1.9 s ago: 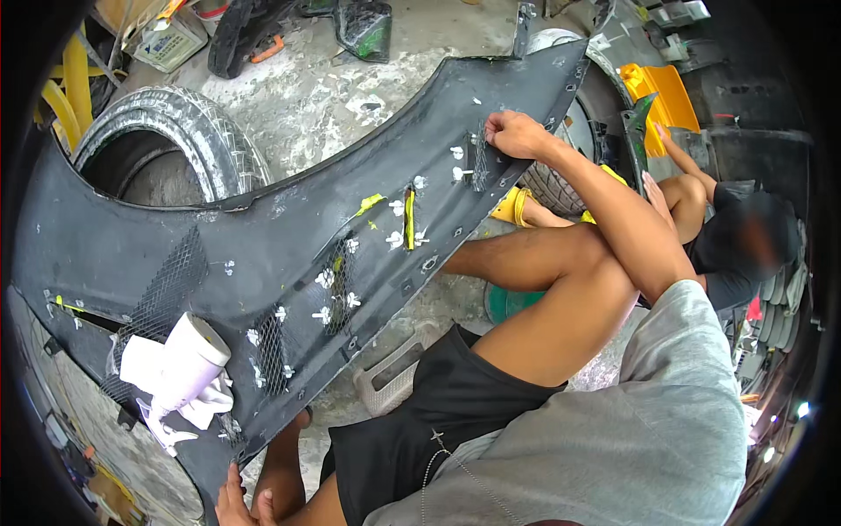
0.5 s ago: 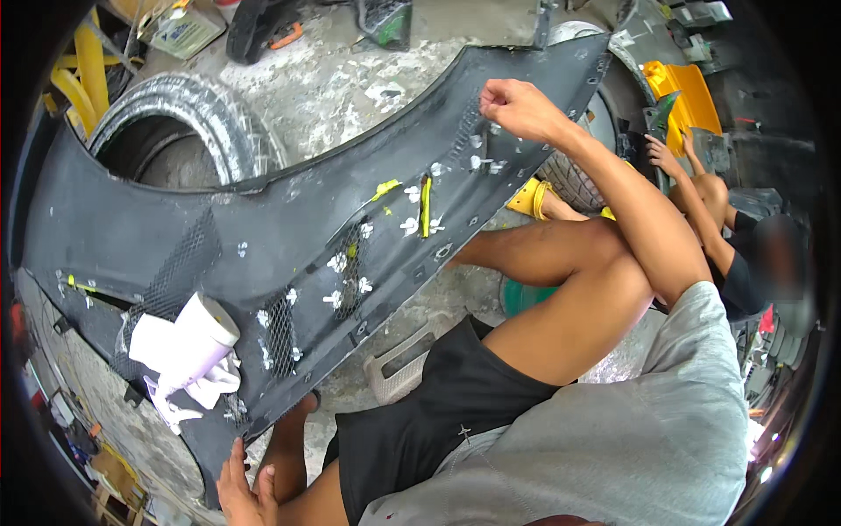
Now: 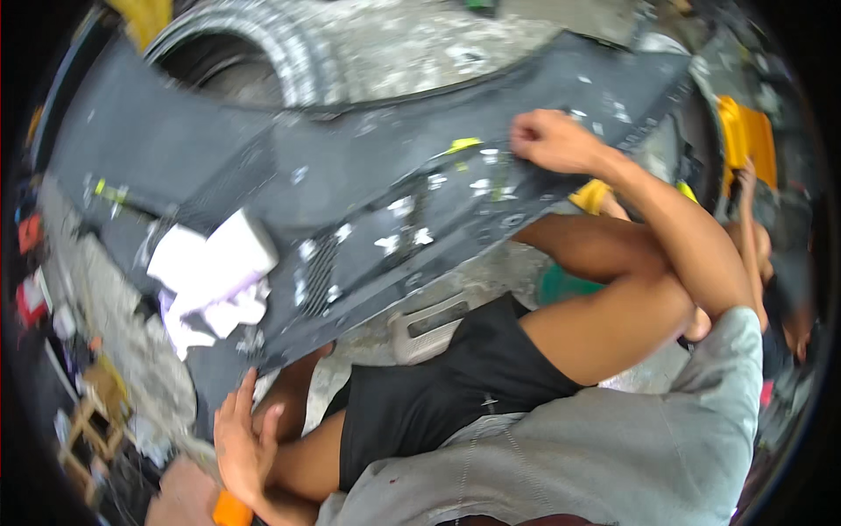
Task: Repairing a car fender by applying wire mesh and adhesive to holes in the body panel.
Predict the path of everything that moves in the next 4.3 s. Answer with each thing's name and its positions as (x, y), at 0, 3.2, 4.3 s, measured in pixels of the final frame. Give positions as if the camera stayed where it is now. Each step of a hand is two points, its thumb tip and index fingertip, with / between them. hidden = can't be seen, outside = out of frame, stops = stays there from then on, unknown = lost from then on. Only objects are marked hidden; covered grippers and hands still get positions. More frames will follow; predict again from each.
black car fender: (361, 184) (265, 201) (354, 187)
small black wire mesh piece: (501, 175) hidden (527, 186)
left hand: (278, 411)/(250, 372) (152, 283)/(150, 269) (302, 126)/(310, 105)
right hand: (519, 145)/(519, 146) (577, 89)/(570, 56) (537, 117)/(544, 110)

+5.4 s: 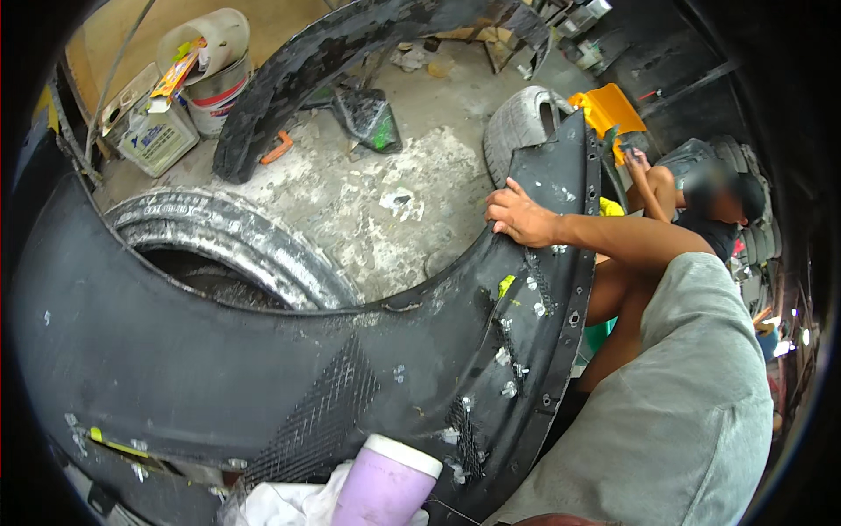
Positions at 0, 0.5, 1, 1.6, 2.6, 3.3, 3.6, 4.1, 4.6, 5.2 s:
black car fender: (388, 375) (385, 371) (360, 370) (337, 436) (391, 447) stops
small black wire mesh piece: hidden hidden hidden hidden hidden (544, 399) (515, 382) (397, 475) hidden (395, 510)
left hand: (234, 413)/(225, 390) outside outside outside unknown
right hand: (493, 229)/(490, 220) (489, 210)/(485, 202) (462, 218)/(459, 211) (432, 288)/(428, 270) (500, 292)/(472, 297) (559, 361)/(523, 375) (535, 318)/(498, 327) (530, 192)/(510, 174) (513, 248)/(491, 239) (503, 309)/(478, 314)

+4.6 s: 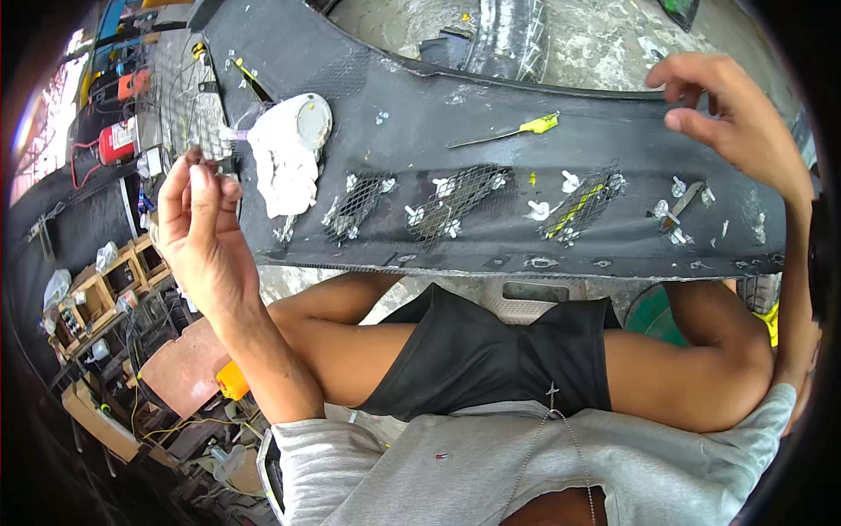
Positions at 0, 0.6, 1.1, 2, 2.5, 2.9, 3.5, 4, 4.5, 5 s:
small black wire mesh piece: (581, 206) (581, 206) (597, 214) (609, 132) (593, 136) (594, 135) (592, 137) (590, 139) (692, 215) (690, 207)
small black wire mesh piece: (184, 103) (358, 140) (457, 164) (538, 117) (541, 122) (545, 122) (542, 123) (543, 126) (566, 174) (574, 180)
left hand: (194, 178)/(187, 154) (329, 209)/(324, 191) (410, 212)/(409, 193) (499, 167)/(496, 160) (504, 174)/(500, 168) (507, 171)/(503, 168) (503, 177)/(499, 172) (504, 181)/(502, 175) (523, 214)/(516, 208) (533, 218)/(526, 213)
right hand: (681, 119)/(665, 80) (629, 168)/(607, 143) (630, 170)/(595, 146) (629, 86)/(613, 89) (612, 81)/(603, 90) (612, 82)/(605, 91) (615, 87)/(604, 95) (614, 89)/(602, 95) (707, 165)/(695, 152) (729, 188)/(724, 180)

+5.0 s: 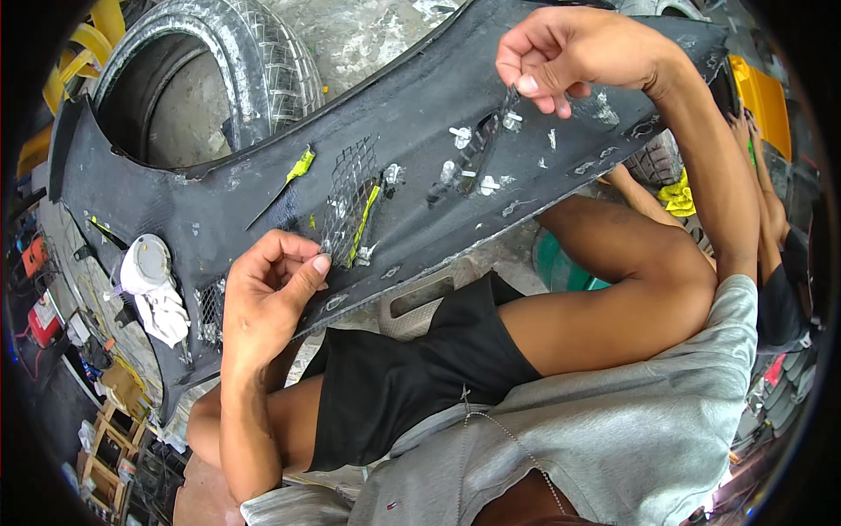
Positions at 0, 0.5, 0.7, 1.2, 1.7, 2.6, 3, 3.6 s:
small black wire mesh piece: (350, 200) (352, 207) (353, 212) (355, 213) (350, 217) (358, 215) stops
right hand: (528, 96)/(521, 92) (500, 98)/(507, 96) (501, 103)/(500, 95) (507, 115)/(496, 93) (507, 109)/(483, 105) (505, 123)/(485, 103) (504, 121)/(482, 104) (509, 109)/(492, 105)

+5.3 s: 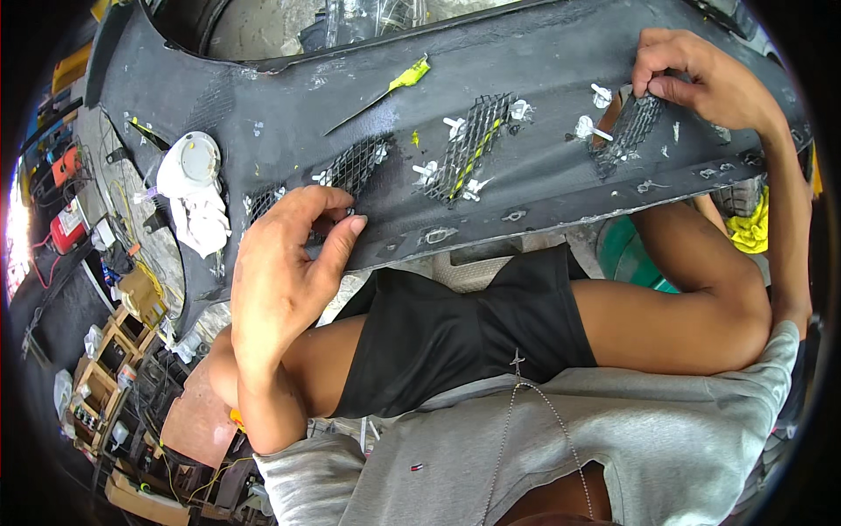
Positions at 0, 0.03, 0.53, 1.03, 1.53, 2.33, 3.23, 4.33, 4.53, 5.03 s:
small black wire mesh piece: (628, 133) (629, 133) (621, 134) (645, 142) (609, 126) (641, 134) (629, 126) (612, 116) (606, 117) (614, 116)
left hand: (354, 225)/(342, 203) (355, 224)/(344, 202) (340, 226)/(330, 205) (368, 212)/(357, 196) (553, 128)/(537, 112) (579, 115)/(561, 91) (594, 146)/(580, 138) (575, 137)/(557, 130) (568, 140)/(549, 135) (560, 140)/(557, 115)
right hand: (662, 92)/(652, 89) (664, 93)/(653, 90) (659, 107)/(643, 94) (675, 118)/(657, 110) (657, 99)/(634, 87) (691, 109)/(669, 101) (669, 96)/(652, 85) (689, 122)/(675, 97) (684, 120)/(668, 96) (692, 118)/(665, 80)

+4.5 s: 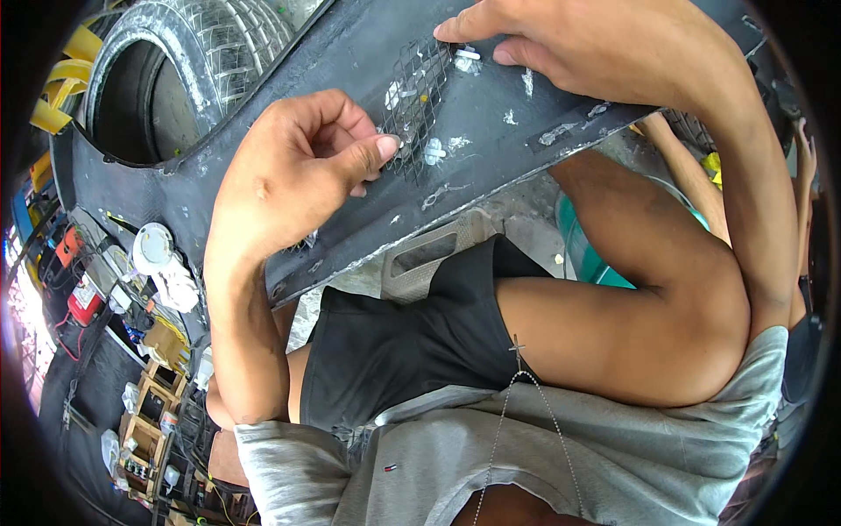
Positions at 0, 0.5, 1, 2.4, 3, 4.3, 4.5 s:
small black wire mesh piece: (417, 108) (425, 103) (419, 111) (437, 113) (448, 110) (441, 99) (440, 98)
left hand: (392, 151)/(372, 153) (384, 154)/(376, 127) (389, 159)/(376, 132) (399, 156)/(388, 141) (414, 159)/(401, 149) (416, 173)/(387, 126) (418, 172)/(389, 131)
right hand: (531, 58)/(506, 35) (543, 48)/(478, 19) (551, 55)/(476, 34) (532, 46)/(498, 32) (521, 37)/(498, 18) (533, 55)/(523, 30) (529, 49)/(514, 24)

